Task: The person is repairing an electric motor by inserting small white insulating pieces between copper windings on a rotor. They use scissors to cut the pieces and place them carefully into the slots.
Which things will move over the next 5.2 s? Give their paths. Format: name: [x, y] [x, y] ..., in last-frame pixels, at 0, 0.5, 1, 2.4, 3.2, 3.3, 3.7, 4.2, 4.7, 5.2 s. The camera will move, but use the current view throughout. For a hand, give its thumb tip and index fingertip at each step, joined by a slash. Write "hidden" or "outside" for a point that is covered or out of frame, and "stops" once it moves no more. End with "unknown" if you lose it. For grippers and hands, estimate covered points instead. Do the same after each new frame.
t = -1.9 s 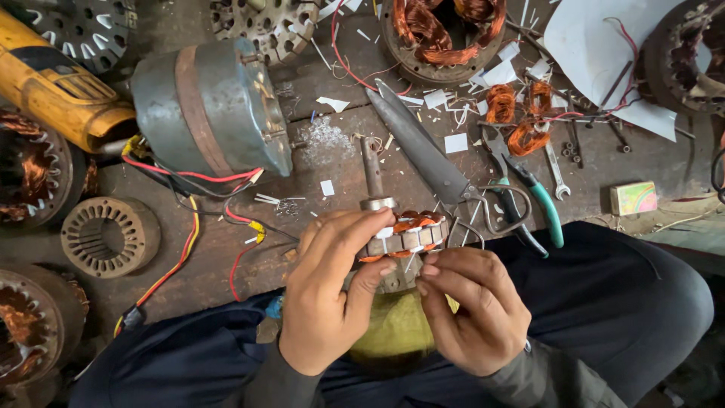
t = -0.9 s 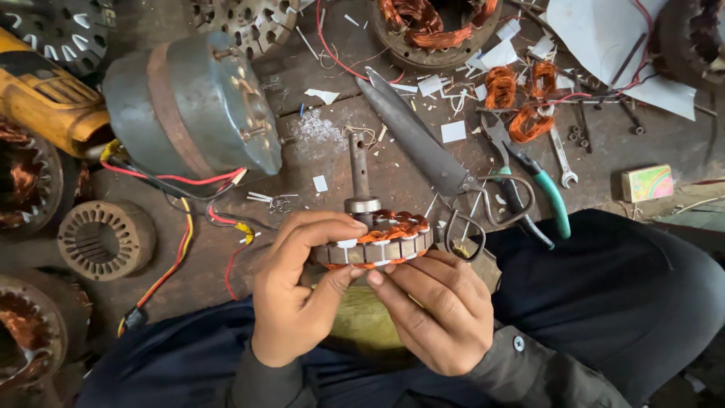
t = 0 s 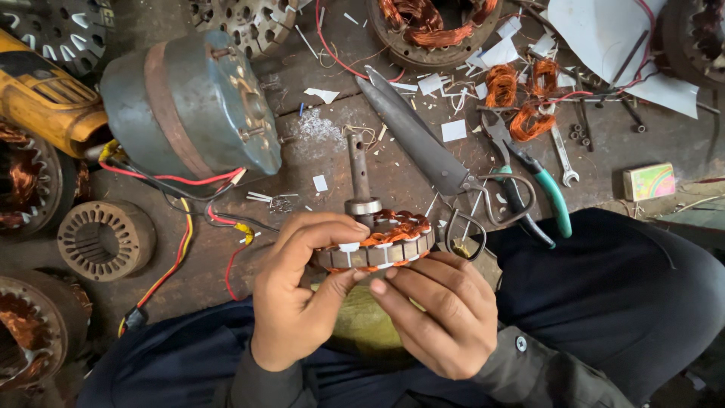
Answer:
copper-wound rotor with shaft: [375, 247] [371, 236] [360, 234] [367, 251] [368, 252] [369, 251] [373, 256] stops
left hand: [358, 265]/[353, 233] [375, 259]/[367, 211] [366, 249]/[360, 210] [369, 286]/[366, 244] [371, 287]/[368, 246] [372, 288]/[369, 246] [374, 288]/[374, 254] [377, 291]/[380, 261] [376, 287]/[379, 250] [377, 286]/[380, 244]
right hand: [387, 290]/[378, 276] [385, 269]/[391, 244] [374, 270]/[382, 242] [369, 353]/[338, 349] [367, 356]/[336, 356] stops

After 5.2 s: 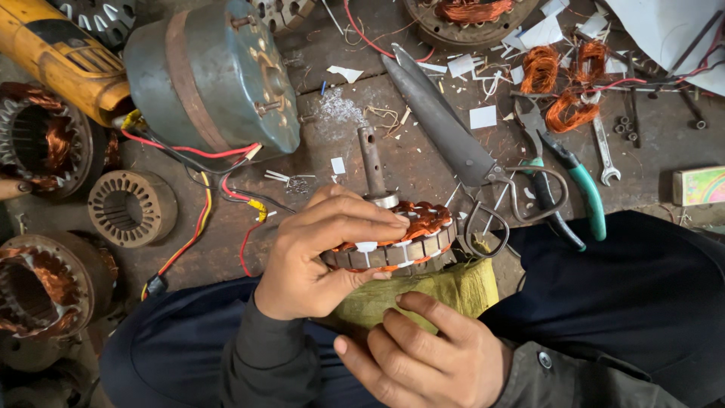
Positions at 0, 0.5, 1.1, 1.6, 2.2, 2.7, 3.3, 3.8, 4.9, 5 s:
copper-wound rotor with shaft: [390, 241] [392, 242] [393, 233] [397, 229] [404, 238] [399, 234] [404, 224] [407, 215] [401, 221] [400, 219]
left hand: [389, 274]/[394, 231] [398, 268]/[398, 211] [417, 256]/[392, 207] [425, 252]/[398, 207] [423, 262]/[403, 216] [427, 263]/[398, 205] [433, 245]/[402, 200] [438, 239]/[409, 196] [435, 240]/[401, 202] [434, 241]/[401, 201]
right hand: [376, 348]/[342, 344] [429, 277]/[427, 242] [421, 242]/[421, 203] [433, 234]/[429, 200] [435, 242]/[435, 213] [433, 241]/[431, 202] [439, 232]/[436, 195] [443, 219]/[439, 195] [433, 229]/[427, 198] [434, 223]/[428, 199]

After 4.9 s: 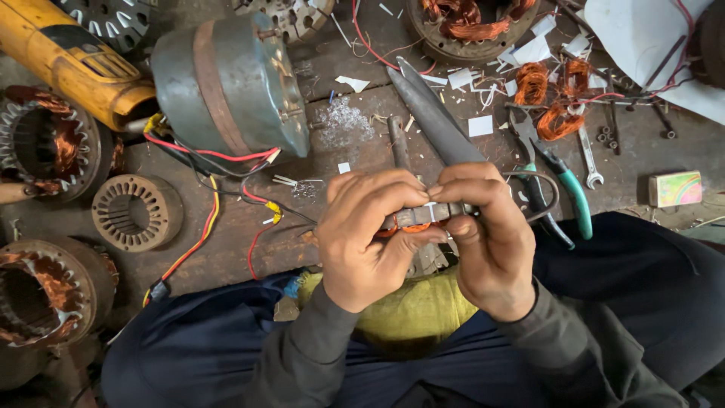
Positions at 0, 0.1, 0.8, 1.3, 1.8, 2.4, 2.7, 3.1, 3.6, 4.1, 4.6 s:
copper-wound rotor with shaft: [417, 214] [416, 213] [399, 221] [390, 227] [392, 231] [391, 224] [398, 208] [411, 199] [405, 201] [409, 201] [419, 253]
left hand: [449, 232]/[418, 196] [448, 233]/[418, 195] [400, 238]/[375, 197] [385, 251]/[367, 204] [382, 255]/[365, 207] [387, 246]/[367, 191] [395, 226]/[355, 156] [437, 277]/[361, 152] [433, 261]/[367, 151] [446, 254]/[369, 152] [465, 312]/[368, 193]
right hand: [449, 221]/[440, 193] [449, 216]/[440, 195] [415, 243]/[421, 194] [405, 257]/[412, 208] [402, 262]/[411, 211] [403, 260]/[416, 209] [407, 260]/[425, 202] [421, 255]/[434, 193] [421, 261]/[427, 200] [431, 258]/[431, 199] [462, 320]/[443, 245]

